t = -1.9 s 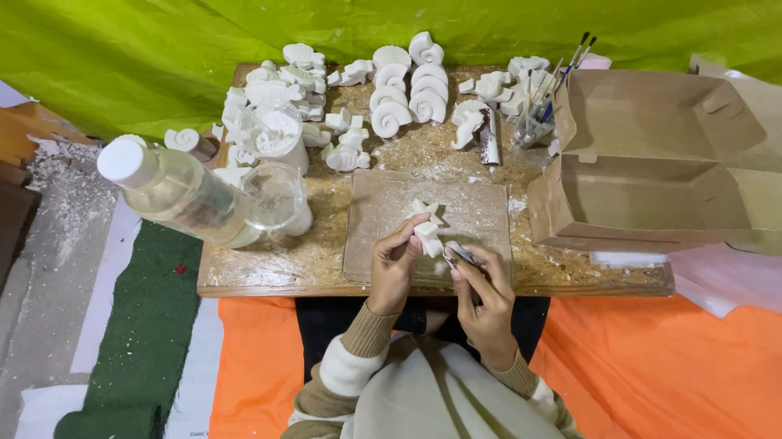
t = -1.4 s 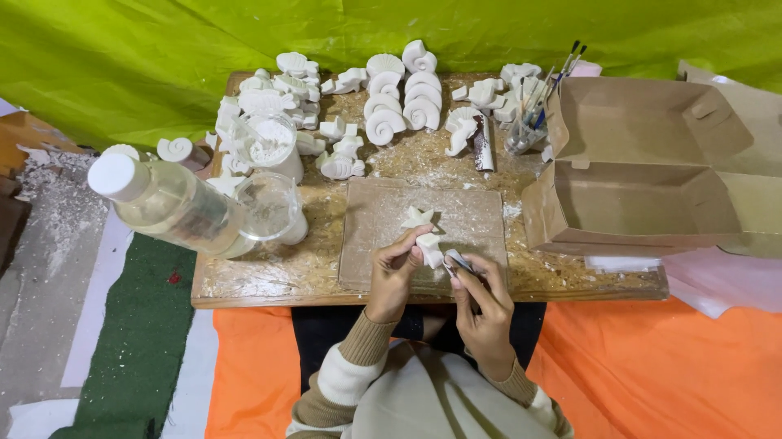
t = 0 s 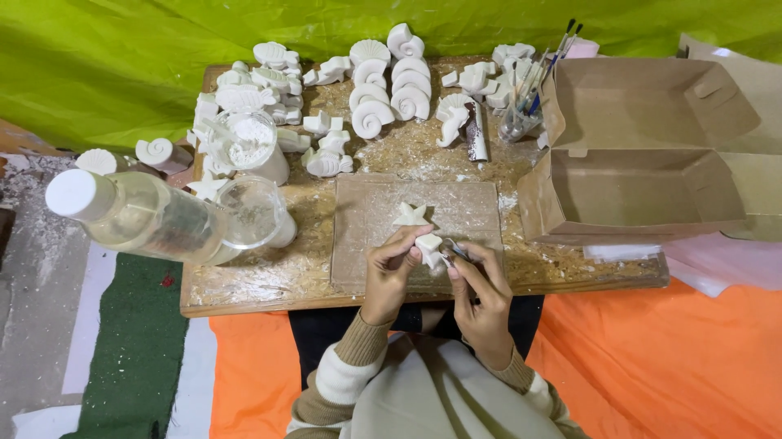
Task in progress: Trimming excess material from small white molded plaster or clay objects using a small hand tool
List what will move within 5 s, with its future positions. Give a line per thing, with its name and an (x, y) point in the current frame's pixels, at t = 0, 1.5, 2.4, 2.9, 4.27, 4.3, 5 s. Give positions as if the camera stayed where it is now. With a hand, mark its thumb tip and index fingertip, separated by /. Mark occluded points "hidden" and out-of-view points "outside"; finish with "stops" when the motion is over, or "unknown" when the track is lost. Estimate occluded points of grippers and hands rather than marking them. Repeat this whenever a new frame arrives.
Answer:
left hand: (425, 248)/(428, 230) (422, 250)/(426, 217) (419, 250)/(420, 222) (423, 246)/(425, 224) (416, 244)/(422, 212) stops
right hand: (453, 265)/(442, 255) (458, 273)/(457, 261) (450, 280)/(450, 266) (458, 272)/(449, 254) (458, 281)/(455, 271) (458, 282)/(458, 274) (468, 276)/(459, 263)

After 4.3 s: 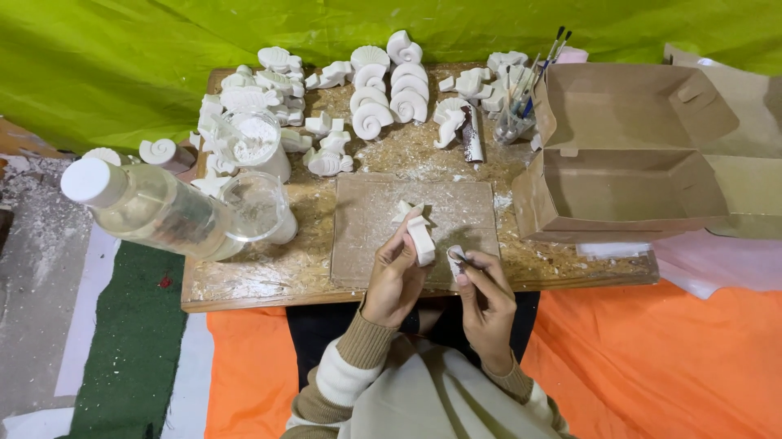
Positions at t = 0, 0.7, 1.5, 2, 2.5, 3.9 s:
left hand: (418, 243)/(420, 209) (427, 248)/(425, 212) (422, 252)/(418, 208) (423, 253)/(419, 209) (431, 257)/(422, 211) (421, 251)/(417, 209)
right hand: (456, 278)/(455, 270) (466, 270)/(457, 258) (449, 271)/(445, 262) (450, 268)/(444, 256) (444, 279)/(443, 264) (441, 267)/(440, 253)

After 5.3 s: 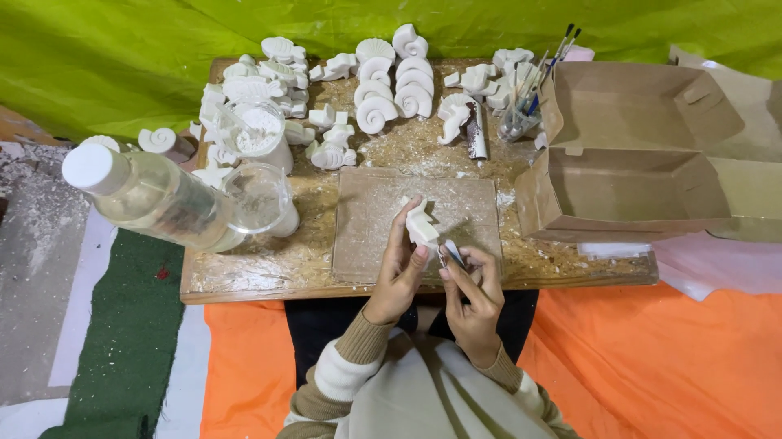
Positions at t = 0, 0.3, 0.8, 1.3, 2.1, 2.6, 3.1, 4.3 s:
white plaster dolphin-like figure: (422, 228) (422, 229) (427, 232) (418, 225) (412, 225) stops
left hand: (424, 243)/(414, 198) (425, 246)/(414, 199) (431, 248)/(422, 200) (420, 242)/(411, 196) (410, 234)/(405, 192) (409, 233)/(403, 193) (403, 227)/(394, 189) (405, 227)/(397, 188)

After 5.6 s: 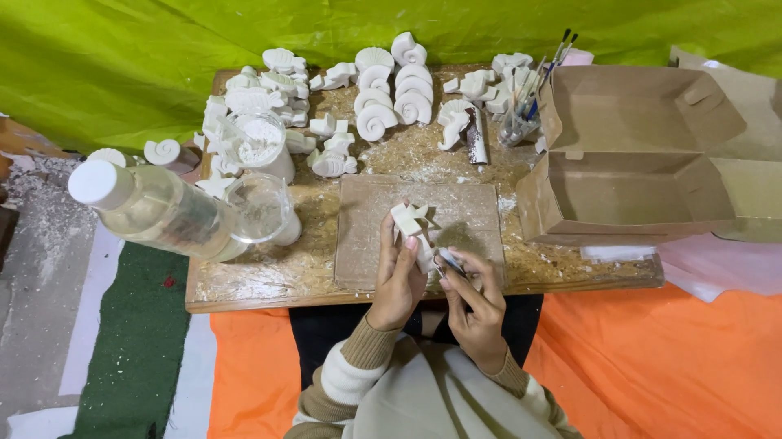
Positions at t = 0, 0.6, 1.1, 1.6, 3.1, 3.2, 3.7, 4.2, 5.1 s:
white plaster dolphin-like figure: (413, 234) (407, 234) (408, 234) (409, 234) (429, 245) (431, 244) (436, 248) stops
rolled sandpaper with blue-printed backing: (447, 261) (443, 263) (444, 265) (445, 262) (462, 251) (459, 252) (464, 250) (466, 252) (469, 237)
left hand: (417, 243)/(407, 202) (408, 241)/(402, 204) (414, 244)/(404, 203) (414, 244)/(404, 204) (429, 253)/(427, 216) (434, 256)/(431, 221) (430, 268)/(435, 223) (430, 265)/(436, 224) (439, 266)/(434, 222)
right hand: (440, 281)/(437, 268) (439, 283)/(435, 265) (441, 284)/(436, 266) (439, 280)/(435, 267) (462, 264)/(456, 258) (453, 272)/(452, 259) (450, 269)/(450, 254) (459, 273)/(455, 257) (463, 248)/(457, 240)

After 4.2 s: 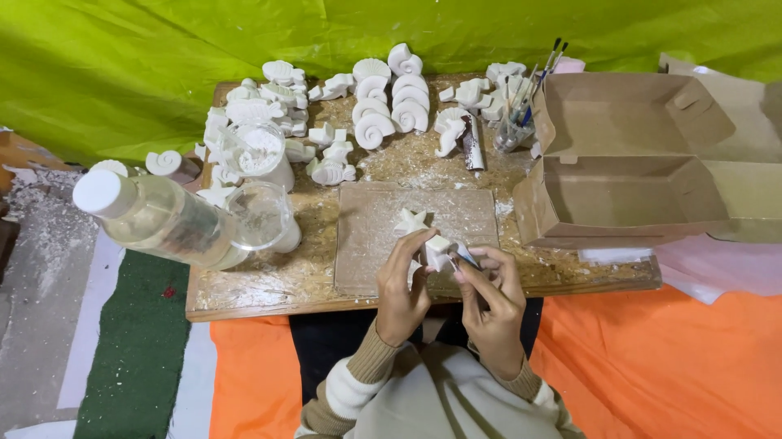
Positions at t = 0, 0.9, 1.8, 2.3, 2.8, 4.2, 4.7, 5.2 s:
rolled sandpaper with blue-printed backing: (464, 256) (467, 241) (469, 250) (473, 253) (470, 233) (480, 241) (485, 243) (487, 223)
right hand: (458, 277)/(453, 262) (461, 252)/(455, 244) (462, 257)/(446, 248) (467, 257)/(450, 256) (452, 252)/(465, 215) (437, 257)/(480, 216) (444, 259)/(492, 219) (470, 234)/(477, 257)

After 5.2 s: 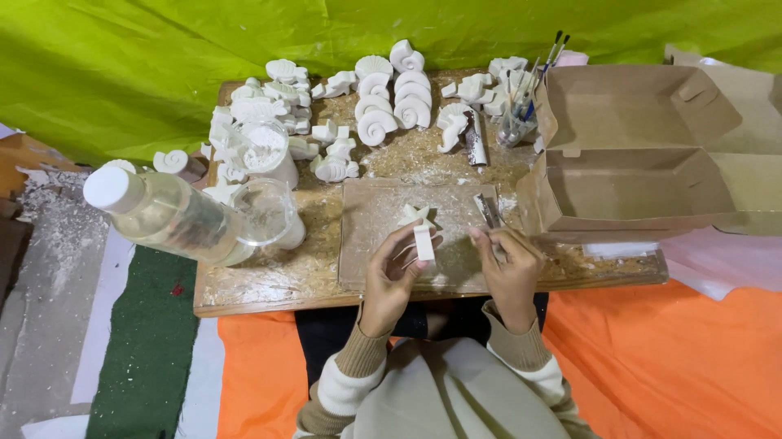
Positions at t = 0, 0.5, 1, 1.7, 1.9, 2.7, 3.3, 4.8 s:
white plaster dolphin-like figure: (424, 243) (420, 237) (415, 244) (412, 239) (415, 240) (448, 253) (451, 247) (439, 243)
left hand: (428, 258)/(420, 219) (425, 252)/(413, 218) (412, 245)/(404, 222) (407, 238)/(396, 221) (415, 242)/(401, 228) (375, 228)/(392, 235) (452, 255)/(433, 220) (432, 250)/(428, 240)
right hand: (472, 227)/(479, 250) (434, 283)/(429, 247) (436, 296)/(431, 263) (461, 271)/(460, 230) (429, 287)/(415, 260) (442, 268)/(455, 227) (469, 242)/(459, 247) (454, 244)/(472, 198)

